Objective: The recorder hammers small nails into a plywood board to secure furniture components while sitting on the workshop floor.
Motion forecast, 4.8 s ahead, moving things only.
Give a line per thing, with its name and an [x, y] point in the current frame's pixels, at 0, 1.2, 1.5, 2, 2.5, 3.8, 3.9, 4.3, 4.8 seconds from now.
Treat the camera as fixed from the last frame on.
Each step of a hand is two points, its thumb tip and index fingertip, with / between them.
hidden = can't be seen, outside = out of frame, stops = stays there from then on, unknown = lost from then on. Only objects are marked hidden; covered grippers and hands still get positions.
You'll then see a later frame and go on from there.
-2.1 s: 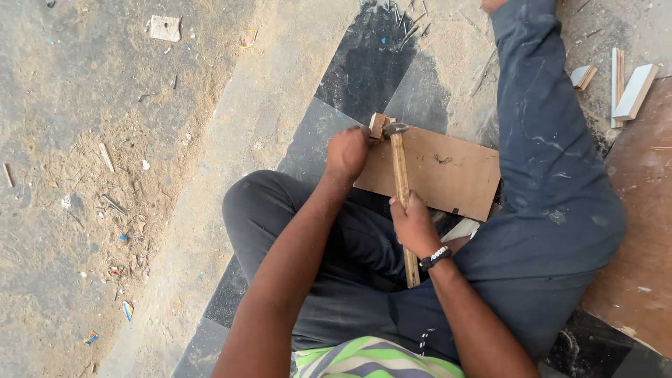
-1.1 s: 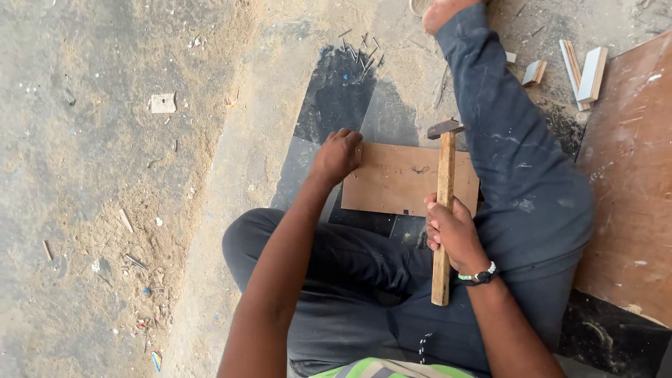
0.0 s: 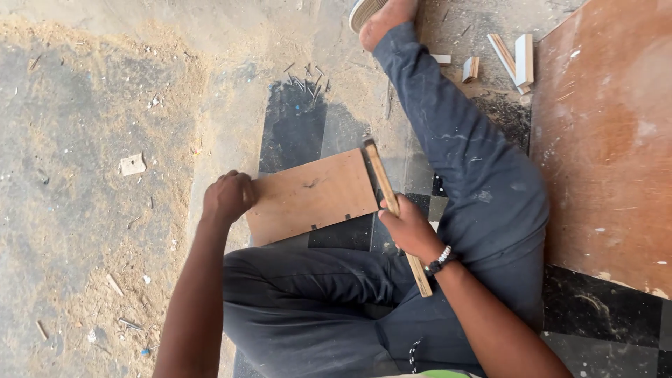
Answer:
wooden-handled hammer: [392, 205] [382, 177] stops
small plywood board: [311, 196] [304, 206] [308, 208] [296, 211] [296, 209] [294, 208] [293, 206] [293, 211] [295, 214]
small white-faced wood block: [470, 69] [425, 89] [415, 93] [351, 163] [342, 161] [336, 163] [333, 160] [341, 170] [333, 169]
left hand: [256, 194]/[252, 184] [335, 174]/[325, 153] [339, 176]/[328, 157] [343, 184]/[336, 147] [344, 183]/[336, 150] [337, 174]/[335, 144] [336, 169]/[331, 139] [351, 179]/[330, 165] [341, 185]/[320, 162]
right hand: [380, 212]/[382, 206] [461, 83]/[481, 69] [399, 120]/[411, 95] [354, 175]/[348, 148] [344, 174]/[339, 144] [349, 159]/[346, 158] [346, 155]/[342, 155] [338, 153]/[340, 155] [340, 167]/[345, 162]

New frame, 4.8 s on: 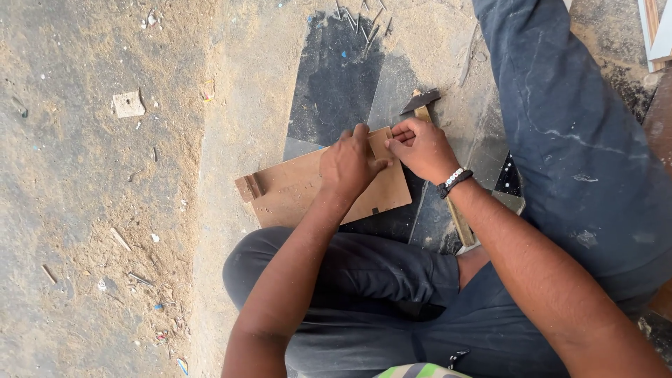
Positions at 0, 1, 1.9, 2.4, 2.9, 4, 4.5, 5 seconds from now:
wooden-handled hammer: [441, 166] [441, 166] [423, 158] [429, 154] [433, 219] [408, 202] [403, 203] [393, 211]
small plywood board: [326, 186] [322, 184] [308, 177] stops
small white-faced wood block: [380, 144] [381, 143] [367, 138] stops
small steel nail: hidden hidden hidden [338, 120] [359, 139] stops
left hand: [388, 166]/[365, 134] [387, 157]/[379, 125] [347, 33]/[351, 27] [341, 121]/[341, 110] [362, 138]/[362, 132] stops
right hand: [389, 143]/[394, 135] [391, 144]/[395, 142] [402, 145]/[425, 132] [419, 114]/[419, 122] [422, 209]/[411, 191] [403, 214]/[398, 196] [399, 214]/[404, 194] [392, 216]/[394, 200]

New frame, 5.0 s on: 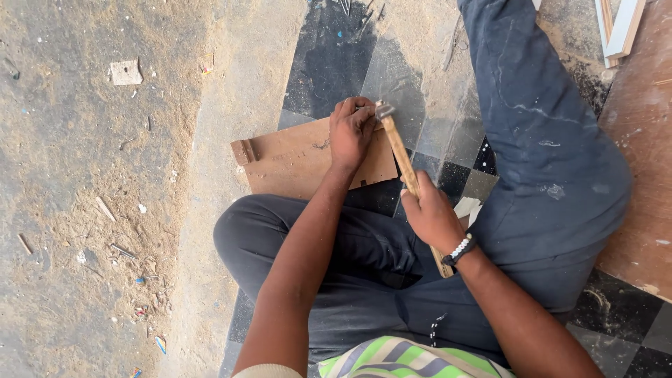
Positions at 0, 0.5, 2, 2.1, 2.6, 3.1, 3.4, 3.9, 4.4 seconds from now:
wooden-handled hammer: [410, 181] [443, 172] [426, 177] [421, 178] [417, 163] [442, 149] [410, 177] [409, 179] [416, 170]
small plywood board: [315, 159] [312, 159] [298, 158] [298, 159] [314, 153] [317, 150] stops
small white-faced wood block: [377, 120] [373, 116] [364, 116] [365, 116] [375, 112] stops
left hand: [378, 115]/[378, 109] [378, 131]/[362, 93] [375, 133]/[360, 101] [375, 133]/[361, 102] [381, 131]/[368, 101] [383, 128]/[370, 96] stops
right hand: [406, 190]/[407, 175] [433, 182]/[421, 172] [420, 181]/[402, 173] [414, 183]/[399, 175] [413, 195]/[412, 198] [425, 198]/[424, 203] [404, 198]/[407, 204] [404, 197]/[403, 201] [409, 188]/[408, 193]

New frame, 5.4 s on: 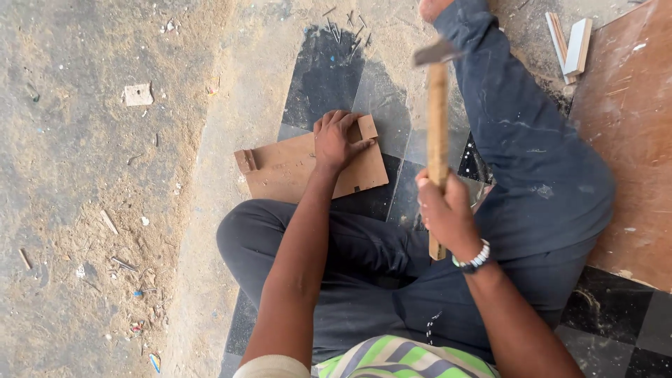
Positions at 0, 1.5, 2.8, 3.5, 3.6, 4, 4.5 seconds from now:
wooden-handled hammer: [437, 147] [457, 145] [419, 179] [430, 152] [424, 152] [458, 136] [458, 136]
small white-faced wood block: [368, 127] [371, 135] [375, 131] [373, 129] [371, 130] [377, 133] [384, 133]
left hand: [373, 145]/[360, 116] [373, 150]/[364, 123] [377, 149]/[367, 119] [375, 146]/[366, 118] [375, 148]/[361, 112] [385, 148]/[367, 119] [396, 144]/[379, 117]
right hand: [422, 184]/[420, 185] [432, 210]/[428, 189] [414, 203]/[411, 199] [417, 169]/[425, 166] [414, 164]/[424, 159] [501, 28]/[502, 22] [578, 65]/[623, 45]

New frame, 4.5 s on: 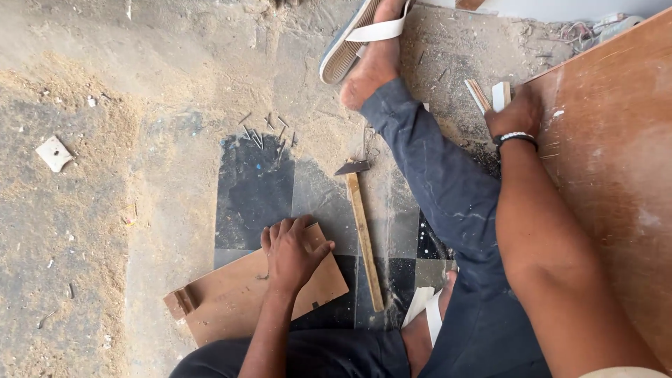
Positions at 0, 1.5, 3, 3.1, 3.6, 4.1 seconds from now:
small thin wood piece: hidden [412, 121] [299, 242] [299, 243] [306, 236] [312, 233]
left hand: [330, 245]/[306, 219] [330, 247]/[310, 218] [314, 255]/[295, 219] [312, 251]/[301, 218] [320, 247]/[307, 219] [317, 243]/[309, 216]
right hand: [486, 117]/[518, 94] [401, 108]/[403, 88] [319, 236]/[304, 231] [318, 235]/[308, 236] [317, 239]/[322, 233] [318, 238]/[322, 234]

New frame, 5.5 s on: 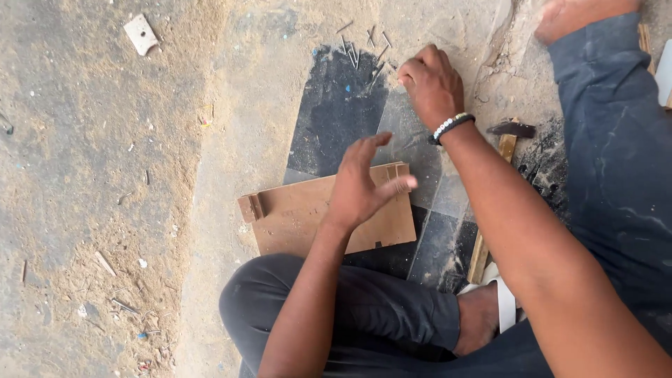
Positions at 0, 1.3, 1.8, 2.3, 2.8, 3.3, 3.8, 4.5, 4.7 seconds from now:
wooden-handled hammer: [498, 194] [484, 191] [488, 196] [494, 199] [495, 240] [475, 257] [469, 248] [457, 253] [480, 237]
small steel nail: [397, 71] [403, 168] [406, 170] [406, 164] [405, 164] [408, 169] [405, 164] [408, 168] [404, 164]
left hand: [418, 194]/[391, 138] [404, 170]/[407, 165] [406, 171]/[408, 167] [406, 166]/[408, 160] [405, 165]/[409, 160] [407, 168]/[409, 163] [405, 166]/[407, 161] stops
right hand: [404, 80]/[407, 78] [470, 192]/[475, 187] [471, 188]/[468, 187] [476, 188]/[473, 188] [471, 251]/[471, 235] [455, 258]/[459, 242] [451, 261]/[469, 233] [443, 247]/[447, 226] [459, 238]/[457, 218]

